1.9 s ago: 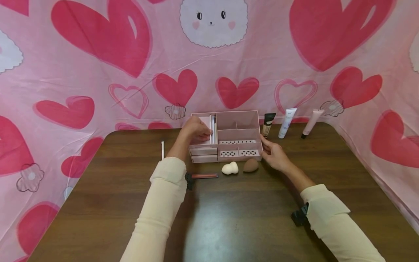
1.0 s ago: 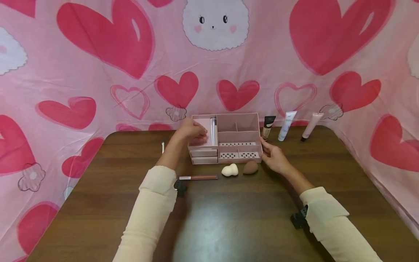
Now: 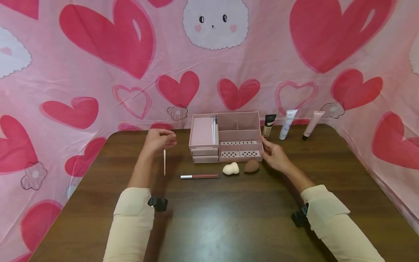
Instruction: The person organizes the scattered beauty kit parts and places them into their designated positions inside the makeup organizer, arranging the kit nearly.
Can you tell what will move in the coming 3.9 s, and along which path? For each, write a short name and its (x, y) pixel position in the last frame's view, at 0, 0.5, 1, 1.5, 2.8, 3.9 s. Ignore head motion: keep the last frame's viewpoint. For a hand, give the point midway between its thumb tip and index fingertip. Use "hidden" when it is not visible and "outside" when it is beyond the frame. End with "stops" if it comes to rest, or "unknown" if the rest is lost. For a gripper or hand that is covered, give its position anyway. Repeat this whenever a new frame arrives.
thin white makeup brush: (165, 159) (165, 159) (165, 159) (164, 157) (163, 157) (169, 145)
left hand: (174, 135) (161, 146) (162, 162) (161, 163) (162, 162) (170, 150)

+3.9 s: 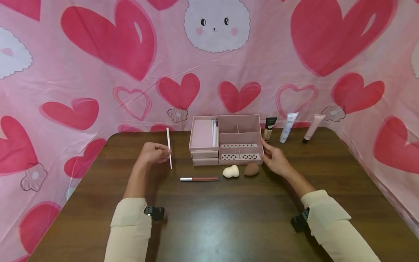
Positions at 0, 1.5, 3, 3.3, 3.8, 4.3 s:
thin white makeup brush: (170, 148) (197, 123) (209, 130) stops
left hand: (170, 152) (198, 125) (209, 135) stops

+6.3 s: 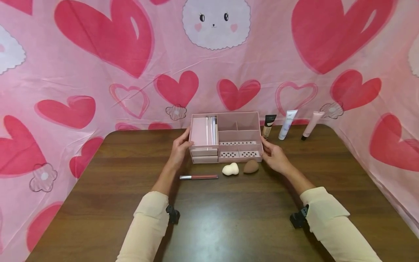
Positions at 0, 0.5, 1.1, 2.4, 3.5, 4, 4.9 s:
right hand: (262, 146) (261, 146) (263, 143) (210, 172) (198, 179) (198, 180) (206, 175)

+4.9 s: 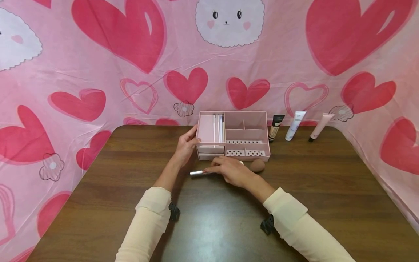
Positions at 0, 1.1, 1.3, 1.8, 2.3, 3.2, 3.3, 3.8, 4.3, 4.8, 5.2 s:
lip gloss with silver cap: (208, 171) (242, 148) (245, 143) (246, 137) (244, 138) (242, 139) (242, 140) (240, 142) (237, 143) hidden hidden
right hand: (212, 173) (246, 150) (250, 145) (250, 139) (247, 139) stops

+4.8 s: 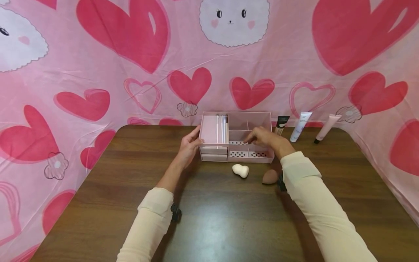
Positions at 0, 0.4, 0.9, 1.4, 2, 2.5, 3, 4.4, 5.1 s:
cream makeup sponge: (240, 170) (240, 170) (240, 170) (240, 170) (240, 170) (240, 170) (240, 170) (241, 168) (244, 154)
right hand: (250, 143) (249, 140) (250, 137) (252, 138) (244, 159) (242, 169) (242, 175) (244, 173) (247, 157)

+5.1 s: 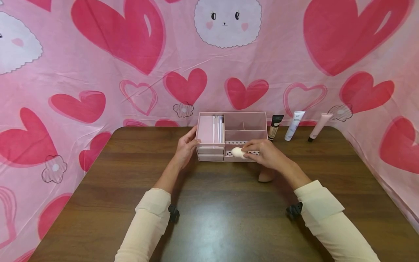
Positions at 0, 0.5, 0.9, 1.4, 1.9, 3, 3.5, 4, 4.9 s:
right hand: (243, 155) (241, 151) (239, 152) (238, 154) (239, 154) (249, 154) (261, 163) (266, 175) (268, 178)

